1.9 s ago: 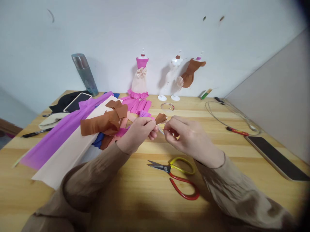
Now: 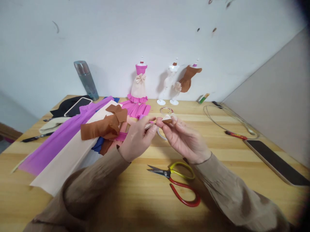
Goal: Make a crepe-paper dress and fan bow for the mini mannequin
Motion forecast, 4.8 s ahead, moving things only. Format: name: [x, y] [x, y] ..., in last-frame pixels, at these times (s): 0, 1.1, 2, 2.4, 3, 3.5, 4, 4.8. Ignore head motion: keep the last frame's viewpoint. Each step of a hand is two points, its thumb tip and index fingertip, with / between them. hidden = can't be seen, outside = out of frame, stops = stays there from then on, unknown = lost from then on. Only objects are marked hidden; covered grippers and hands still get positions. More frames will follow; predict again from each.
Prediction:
brown and cream pleated paper fan bow: [159, 122] [155, 132] [158, 131] [160, 132] [159, 129] [160, 130] [160, 133] [162, 129]
left hand: [157, 126]/[158, 121] [155, 129]/[156, 138] [157, 132]/[159, 133] [158, 134]/[155, 131] [157, 133]/[154, 141] [163, 136]/[157, 141] [160, 125]/[161, 145] [160, 129]/[165, 128]
right hand: [173, 122]/[173, 122] [173, 136]/[173, 142] [169, 132]/[173, 136] [169, 133]/[173, 137] [173, 126]/[177, 131] [175, 124]/[177, 126] stops

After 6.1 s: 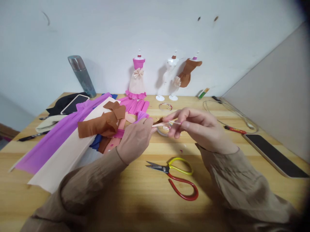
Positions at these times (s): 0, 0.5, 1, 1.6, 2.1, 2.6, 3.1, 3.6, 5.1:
brown and cream pleated paper fan bow: [157, 124] [158, 123] [157, 122] [158, 122] [158, 122] [155, 120] [154, 115] [155, 114] [164, 130]
left hand: [155, 127]/[150, 130] [151, 125]/[150, 133] [155, 124]/[150, 133] [153, 125]/[151, 134] [155, 124]/[149, 134] [153, 122]/[148, 132] [153, 118]/[148, 128] [149, 115]/[148, 127] [158, 132]/[153, 138]
right hand: [179, 122]/[181, 126] [159, 130]/[158, 135] [160, 128]/[160, 133] [161, 127]/[159, 133] [159, 129]/[156, 130] [157, 130]/[150, 124] [157, 131]/[153, 121] [159, 126]/[153, 118] [166, 133]/[166, 134]

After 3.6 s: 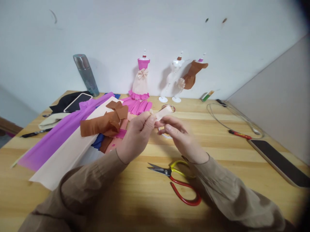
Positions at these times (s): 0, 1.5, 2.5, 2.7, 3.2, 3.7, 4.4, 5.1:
brown and cream pleated paper fan bow: [160, 115] [169, 132] [178, 149] [178, 151] [181, 157] [177, 141] [167, 129] [170, 132]
left hand: [154, 116]/[153, 128] [162, 134]/[157, 139] [172, 147]/[165, 148] [172, 148]/[165, 150] [170, 150]/[165, 156] [164, 139]/[170, 139] [165, 129]/[159, 133] [175, 137]/[171, 134]
right hand: [164, 127]/[158, 119] [172, 135]/[171, 136] [173, 141]/[176, 144] [171, 143]/[176, 146] unknown

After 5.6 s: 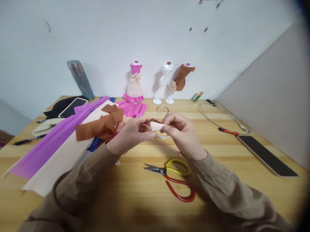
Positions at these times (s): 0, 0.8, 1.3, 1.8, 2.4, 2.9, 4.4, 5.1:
brown and cream pleated paper fan bow: [159, 126] [155, 124] [154, 126] [153, 126] [152, 125] [153, 125] [152, 129] [153, 129]
left hand: [159, 135]/[160, 123] [160, 131]/[159, 136] [158, 131]/[157, 137] [156, 128]/[151, 140] [156, 127]/[153, 133] [154, 133]/[154, 138] [159, 129]/[152, 132] [162, 132]/[154, 129]
right hand: [161, 128]/[164, 128] [157, 127]/[161, 130] [157, 126]/[160, 128] [158, 127]/[157, 129] [155, 129]/[156, 130] [157, 127]/[159, 131] [158, 128]/[156, 134] [160, 131]/[163, 135]

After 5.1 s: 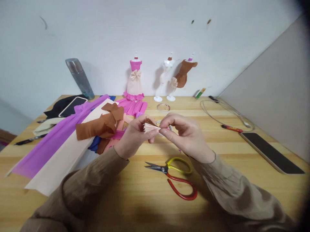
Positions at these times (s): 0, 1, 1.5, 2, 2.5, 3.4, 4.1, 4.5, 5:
brown and cream pleated paper fan bow: [154, 127] [153, 121] [150, 122] [152, 125] [151, 126] [153, 130] [155, 132] [159, 136] [158, 136]
left hand: [162, 130]/[155, 127] [161, 127]/[156, 134] [155, 122]/[150, 132] [155, 124]/[148, 133] [153, 129]/[147, 134] [154, 134]/[151, 136] [154, 137]/[151, 140] [157, 141]/[152, 145] [159, 142]/[159, 145]
right hand: [161, 129]/[164, 133] [163, 126]/[162, 131] [159, 130]/[154, 128] [161, 128]/[159, 132] [161, 128]/[161, 133] [158, 129]/[158, 132] [156, 128]/[159, 132] stops

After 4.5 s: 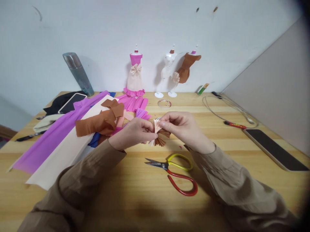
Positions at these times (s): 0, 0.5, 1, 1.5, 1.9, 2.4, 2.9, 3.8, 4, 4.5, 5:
brown and cream pleated paper fan bow: [159, 132] [158, 132] [159, 128] [155, 119] [155, 121] [154, 126] [153, 127] [152, 125] [152, 125] [155, 130] [155, 130]
left hand: [157, 138]/[152, 142] [159, 138]/[159, 141] [159, 130]/[154, 141] [156, 126]/[155, 132] [152, 129]/[152, 136] [147, 130]/[146, 135] [153, 136]/[151, 133] [156, 130]/[155, 119] [156, 128]/[154, 117] [160, 133]/[159, 119] [159, 130]/[153, 127]
right hand: [155, 123]/[160, 128] [161, 122]/[161, 130] [159, 121]/[164, 127] [156, 125]/[160, 125] [159, 125]/[160, 129] [160, 131]/[163, 136] [155, 133]/[159, 136] [153, 130]/[161, 130] [153, 130]/[158, 128] [152, 125]/[160, 128] [154, 123]/[161, 126]

